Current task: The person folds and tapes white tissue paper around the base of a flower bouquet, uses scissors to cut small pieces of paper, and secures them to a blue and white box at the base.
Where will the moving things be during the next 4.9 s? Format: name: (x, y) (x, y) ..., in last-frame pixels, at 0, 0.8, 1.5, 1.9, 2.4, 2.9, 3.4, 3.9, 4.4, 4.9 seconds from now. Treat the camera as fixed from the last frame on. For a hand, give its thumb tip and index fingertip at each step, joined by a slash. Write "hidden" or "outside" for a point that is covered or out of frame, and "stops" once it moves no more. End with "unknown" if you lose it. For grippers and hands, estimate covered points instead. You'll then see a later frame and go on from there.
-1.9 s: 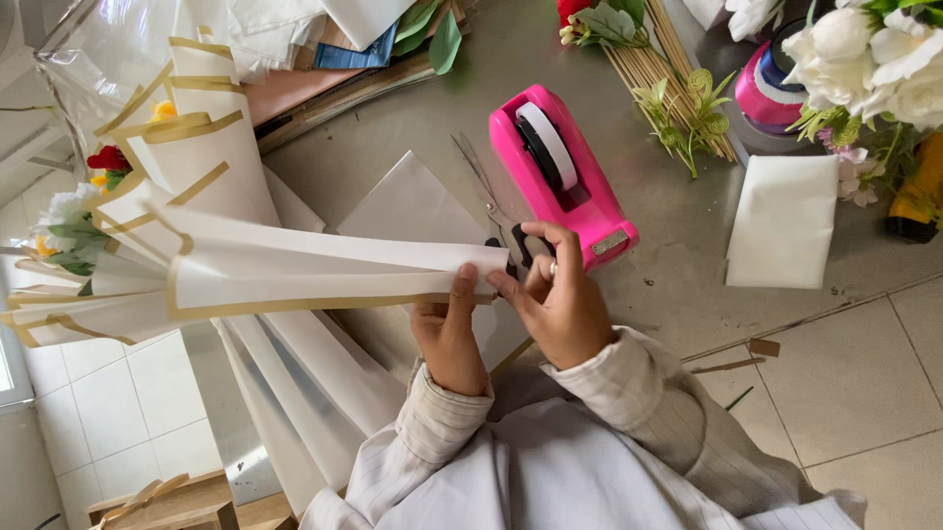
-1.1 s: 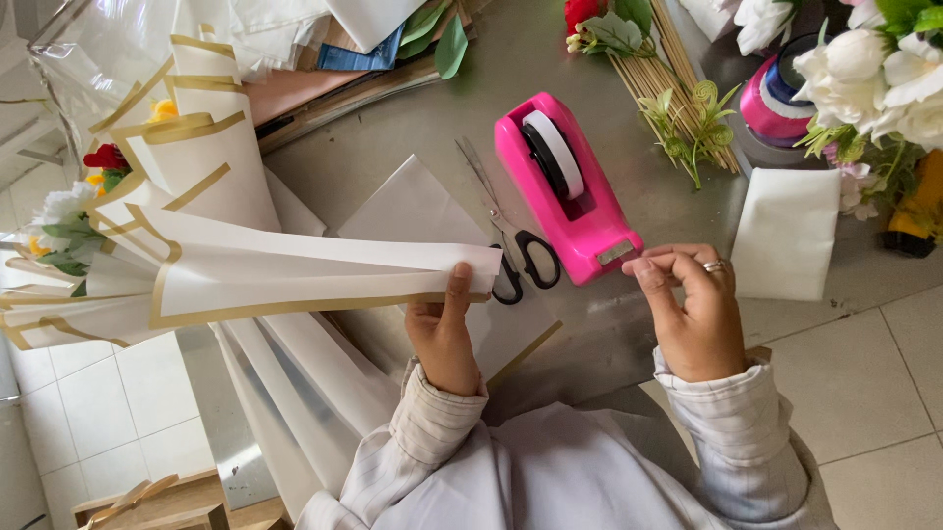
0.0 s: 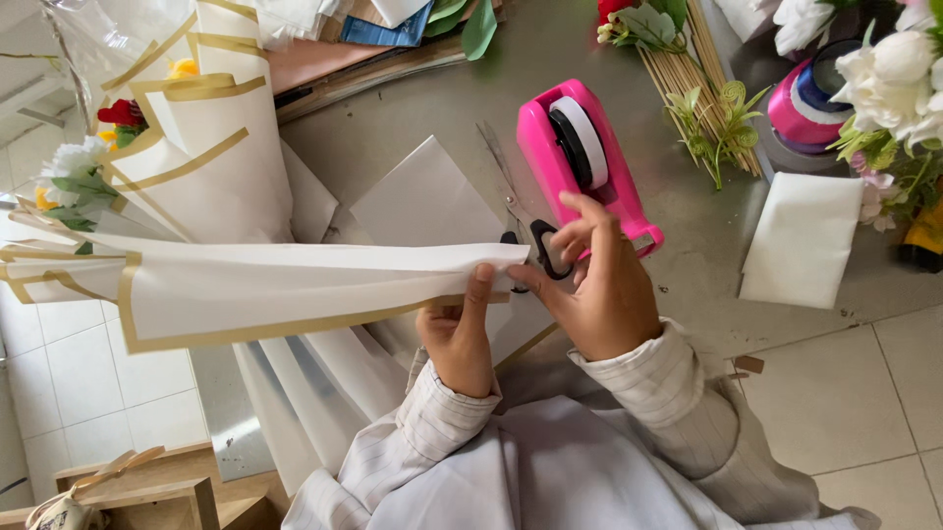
pleated white paper with gold trim: (309, 286) (332, 312) (346, 245) (433, 318) (423, 331) (429, 325) (451, 198) outside (386, 355) (385, 362)
flower bouquet wrapped in white and gold paper: (228, 213) (228, 213) (228, 213) (228, 213) (228, 213) (255, 246) (193, 223) (191, 131) (177, 174) (184, 184)
left hand: (488, 269)/(489, 264) (475, 273)/(463, 262) (489, 297)/(486, 283) (436, 394)/(468, 408) (237, 316)/(256, 305) (244, 275)/(275, 272) (188, 238)/(241, 216) (239, 197)/(106, 112) (222, 301)/(132, 140) (269, 274)/(129, 174)
right hand: (512, 271)/(561, 200) (517, 271)/(522, 270) (510, 344)/(534, 261) (522, 430)/(500, 409) (365, 220)/(368, 221) (332, 228)/(350, 237) (430, 147)/(433, 160) outside (319, 252)/(321, 209) (370, 233)/(385, 203)

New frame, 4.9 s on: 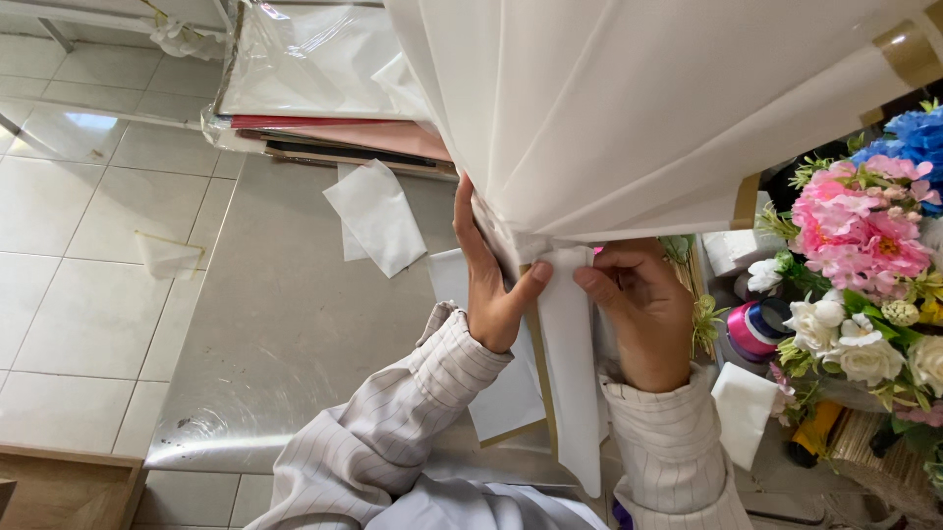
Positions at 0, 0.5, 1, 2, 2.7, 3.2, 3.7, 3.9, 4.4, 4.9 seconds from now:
pleated white paper with gold trim: (567, 361) (561, 372) (480, 345) (458, 334) (499, 361) (510, 371) (512, 382) (506, 382) (497, 366) (502, 370)
flower bouquet wrapped in white and gold paper: (545, 199) (550, 214) (456, 194) (443, 196) (467, 218) (450, 239) (453, 244) (452, 248) (448, 232) (467, 224)
left hand: (557, 269)/(461, 171) (553, 278)/(464, 177) (434, 237)/(386, 180) (422, 231)/(381, 184) (443, 263)/(377, 214) (463, 293)/(371, 232) (459, 303)/(372, 240) (459, 302)/(361, 234) (444, 283)/(360, 225) (434, 275)/(372, 222)
right hand: (583, 276)/(595, 263) (567, 280)/(585, 273) (676, 316)/(680, 315) (662, 352)/(665, 363) (584, 336)/(598, 335) (475, 280)/(506, 278) (485, 290)/(516, 250) (493, 287)/(516, 251) (571, 271)/(579, 262) (662, 345)/(661, 354)

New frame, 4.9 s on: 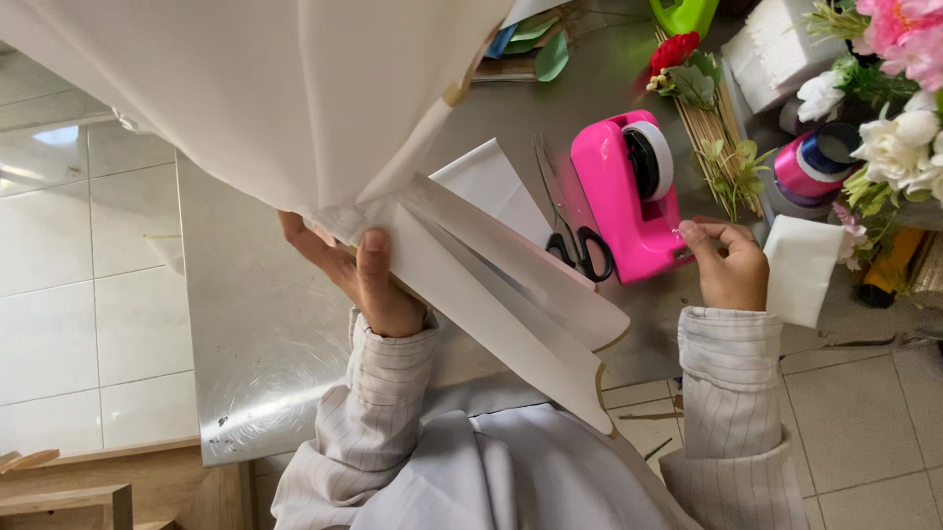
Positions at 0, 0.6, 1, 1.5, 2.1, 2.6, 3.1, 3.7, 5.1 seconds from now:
pleated white paper with gold trim: (494, 321) (494, 319) (488, 356) (480, 367) (474, 366) (474, 387) (401, 291) hidden hidden
flower bouquet wrapped in white and gold paper: (361, 177) (373, 175) (416, 171) (411, 169) (416, 165) (406, 168) (387, 107) (284, 158) (290, 223)
left hand: (377, 236)/(288, 188) (390, 240)/(285, 196) (432, 254)/(300, 189) (456, 258)/(300, 196) (447, 257)/(306, 190) (438, 251)/(296, 202) (322, 161)/(336, 96) (246, 176)/(234, 133) (473, 241)/(481, 210)
right hand: (690, 222)/(691, 232) (664, 290)/(667, 297) (430, 302)/(431, 266) (443, 245)/(431, 229) (476, 284)/(445, 252) (428, 329)/(397, 241) (495, 107)/(464, 42) (383, 126)/(372, 95) (547, 252)/(526, 182)

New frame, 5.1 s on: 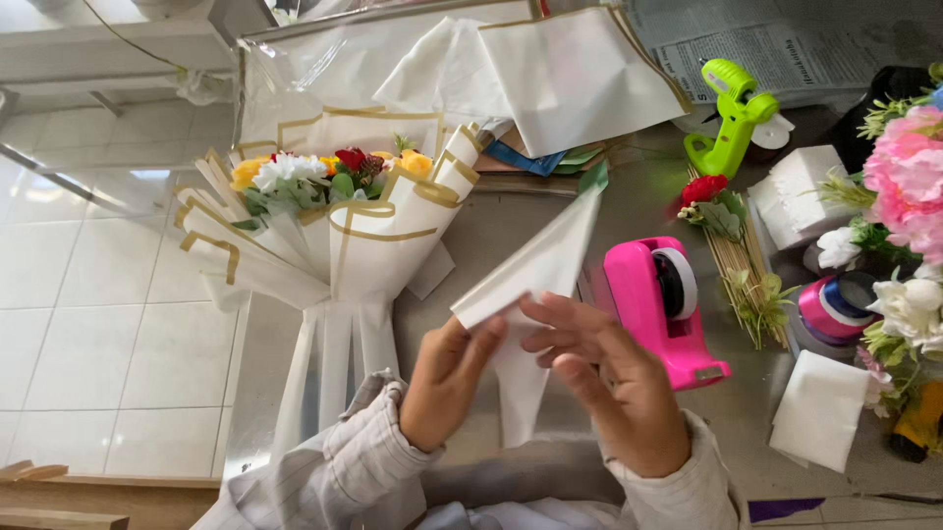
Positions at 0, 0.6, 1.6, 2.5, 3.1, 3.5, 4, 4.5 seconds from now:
small white paper sheet: (530, 287) (559, 343) (516, 402) (523, 435) (535, 445) (535, 445) stops
black-handled scissors: (547, 367) (547, 367) (580, 363) (638, 475) (675, 504) (666, 495) stops
left hand: (506, 334)/(515, 308) (523, 308)/(517, 282) (478, 359)/(479, 341) (507, 385)/(469, 380) (506, 389)/(474, 392) (512, 389)/(461, 392) (513, 391)/(463, 395) (513, 397)/(455, 398)
right hand: (568, 356)/(557, 294) (607, 333)/(615, 316) (610, 412)/(594, 363) outside/(634, 502) outside/(647, 509) outside/(648, 510) outside/(649, 511) outside/(659, 508)

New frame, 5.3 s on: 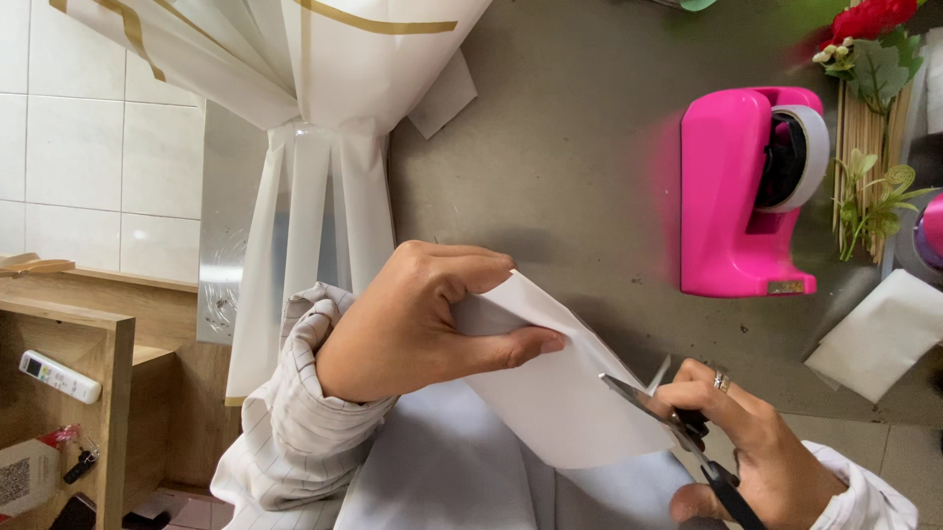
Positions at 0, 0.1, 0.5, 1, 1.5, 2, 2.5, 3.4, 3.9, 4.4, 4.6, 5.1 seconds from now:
small white paper sheet: (563, 390) (563, 390) (564, 386) (573, 388) (581, 413) (572, 413) (556, 335) (651, 203) (655, 249) (650, 241) (654, 254) (671, 219)
black-handled scissors: (670, 420) (666, 415) (664, 408) (656, 391) (656, 402) (649, 392) (649, 274) (908, 429) stops
left hand: (557, 341)/(443, 301) (561, 341)/(447, 302) (564, 342)/(449, 311) (560, 337)/(461, 312) (581, 366)/(545, 344) (574, 362)/(577, 352) (547, 282)/(537, 283) (539, 202)/(542, 191) (603, 226)/(597, 138) (593, 212)/(591, 153) (644, 223)/(661, 184) (652, 230)/(672, 199)
right hand: (678, 507)/(649, 412) (673, 505)/(643, 407) (660, 494)/(647, 407) (652, 473)/(660, 403) (641, 490)/(628, 384) (632, 473)/(630, 382) (626, 340)/(642, 297) (710, 235)/(711, 218) (699, 253)/(760, 193) (704, 232)/(708, 204) (671, 217)/(682, 198) (680, 245)/(667, 217)

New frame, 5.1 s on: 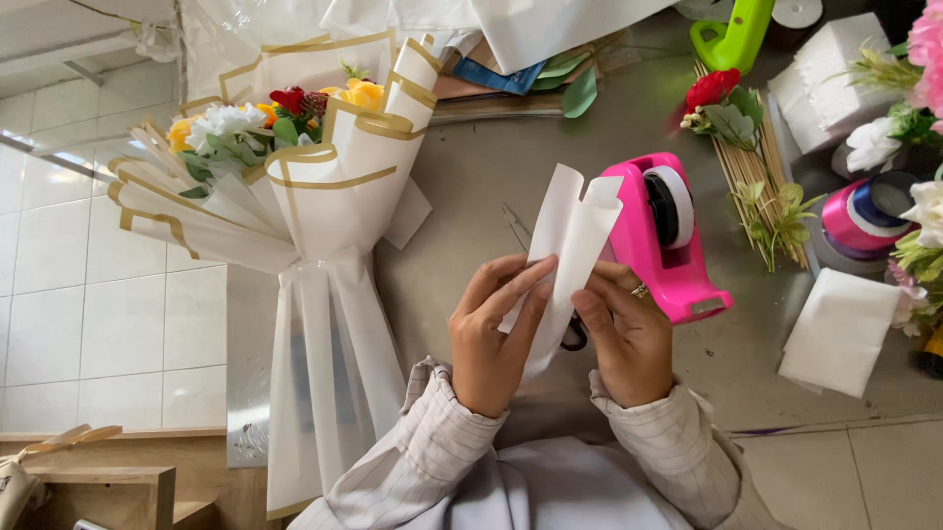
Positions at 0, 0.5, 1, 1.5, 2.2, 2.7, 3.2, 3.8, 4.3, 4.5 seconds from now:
small white paper sheet: (563, 272) (558, 286) (533, 295) (548, 316) (561, 338) (561, 292) (555, 301) (556, 288) (550, 263) (555, 254)
left hand: (546, 283)/(550, 259) (556, 298)/(524, 251) (550, 298)/(534, 289) (554, 310)/(540, 303) (567, 316)/(557, 310) (505, 287)/(505, 276) (523, 270)/(530, 254) (547, 271)/(535, 236) (488, 254)/(484, 226) (464, 287)/(449, 238)
right hand: (582, 290)/(567, 271) (573, 303)/(578, 292) (541, 301)/(553, 295) (570, 294)/(586, 265) (584, 292)/(604, 288) (620, 272)/(629, 256) (588, 269)/(606, 218) (567, 252)/(564, 239) (605, 242)/(601, 221) (638, 295)/(668, 254)

